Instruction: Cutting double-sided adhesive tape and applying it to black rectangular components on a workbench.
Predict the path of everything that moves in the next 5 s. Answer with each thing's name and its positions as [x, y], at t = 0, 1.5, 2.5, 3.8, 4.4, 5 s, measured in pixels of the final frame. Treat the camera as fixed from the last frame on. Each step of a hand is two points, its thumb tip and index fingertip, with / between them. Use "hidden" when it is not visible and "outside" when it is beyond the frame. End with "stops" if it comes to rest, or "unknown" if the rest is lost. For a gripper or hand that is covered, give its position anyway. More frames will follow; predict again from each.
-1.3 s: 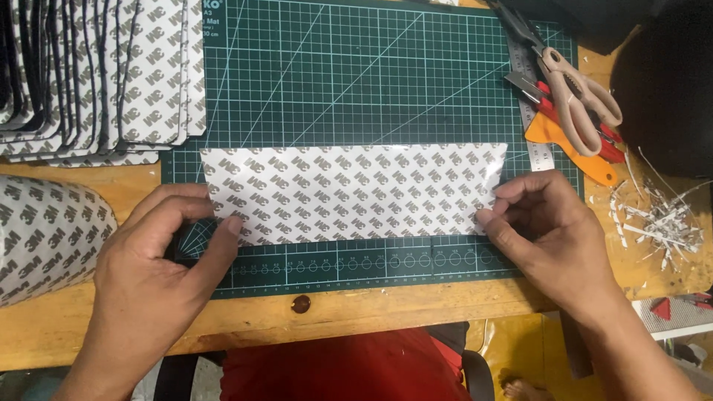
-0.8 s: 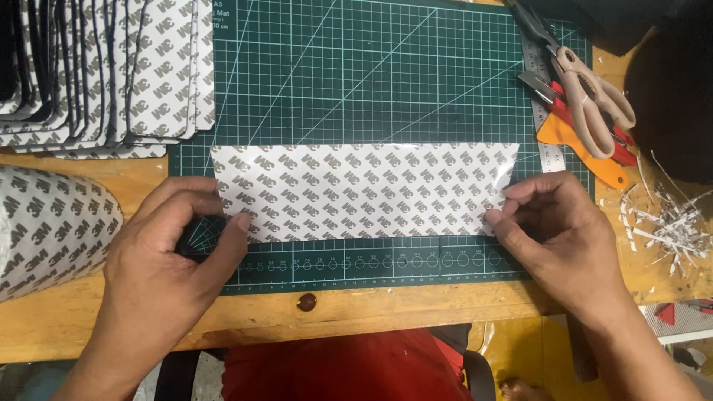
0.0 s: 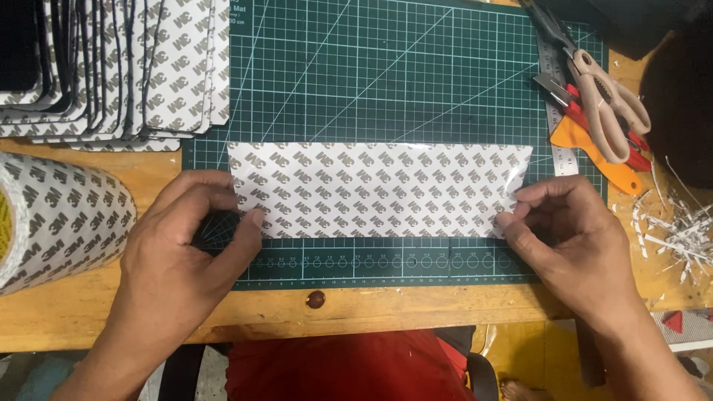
white 3M adhesive tape strip: [379, 189] [383, 190] [371, 189] [356, 184] stops
left hand: [259, 219]/[235, 213] [257, 220]/[241, 214] [245, 209]/[219, 207] [218, 212]/[201, 206] stops

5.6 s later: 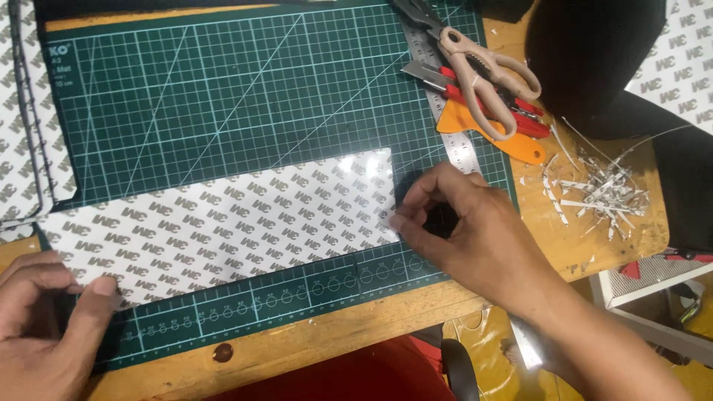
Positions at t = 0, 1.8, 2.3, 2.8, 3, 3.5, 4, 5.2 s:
left hand: [106, 282]/[80, 288] [98, 283]/[68, 267] [103, 283]/[59, 261] [103, 283]/[59, 260] [103, 286]/[67, 270] [105, 282]/[72, 279] [115, 271]/[91, 284] [102, 289]/[84, 306]
right hand: [393, 227]/[410, 218] [392, 222]/[412, 206] [391, 226]/[408, 210] [391, 225]/[408, 210] [391, 226]/[406, 208] [389, 225]/[403, 204] [391, 223]/[405, 204] [391, 221]/[409, 197]

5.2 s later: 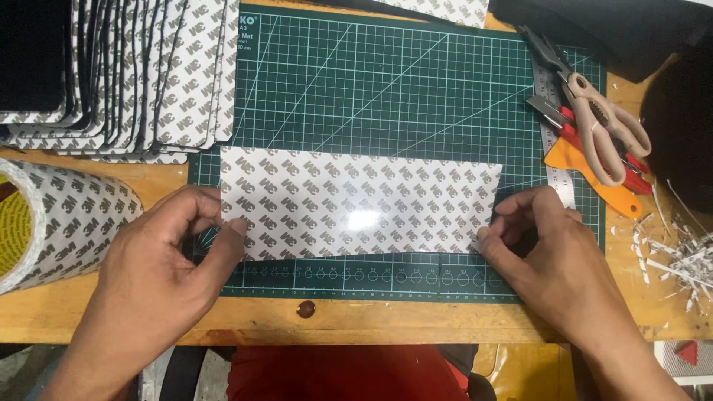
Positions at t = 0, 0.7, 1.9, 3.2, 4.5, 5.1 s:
right hand: [485, 236]/[505, 218] [484, 236]/[502, 217] [483, 236]/[501, 217] [483, 235]/[505, 213] [485, 236]/[481, 215] [484, 248]/[481, 225]

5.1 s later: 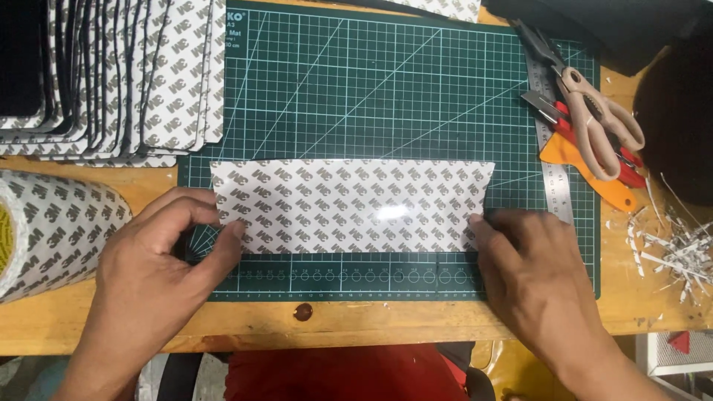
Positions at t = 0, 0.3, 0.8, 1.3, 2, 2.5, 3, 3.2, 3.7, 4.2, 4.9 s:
right hand: [481, 247]/[478, 225] [481, 271]/[471, 224] [488, 265]/[473, 228] [492, 258]/[471, 224] [490, 259]/[471, 227] [461, 249]/[464, 231] [458, 240]/[463, 230] [456, 240]/[462, 231] [454, 238]/[464, 233] [452, 236]/[466, 232] [447, 234]/[468, 230]

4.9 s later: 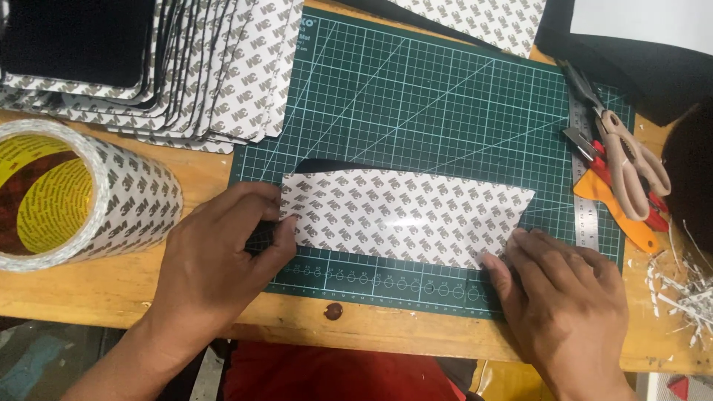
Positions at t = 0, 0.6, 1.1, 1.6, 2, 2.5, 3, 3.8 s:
white 3M adhesive tape strip: [402, 216] [401, 215] [404, 217] [403, 216] [408, 217] [408, 219] [406, 220] [405, 231]
left hand: [290, 226]/[279, 222] [292, 227]/[279, 224] [291, 228]/[274, 225] [291, 227]/[272, 229] [292, 230]/[272, 231] [291, 231]/[273, 233] [289, 234]/[268, 232] [280, 258]/[264, 231]
right hand: [485, 254]/[505, 253] [490, 254]/[507, 250] [493, 262]/[523, 273] [543, 246]/[569, 191] [531, 231]/[534, 190] [528, 233]/[548, 208] [524, 233]/[544, 212] [542, 246]/[559, 232]

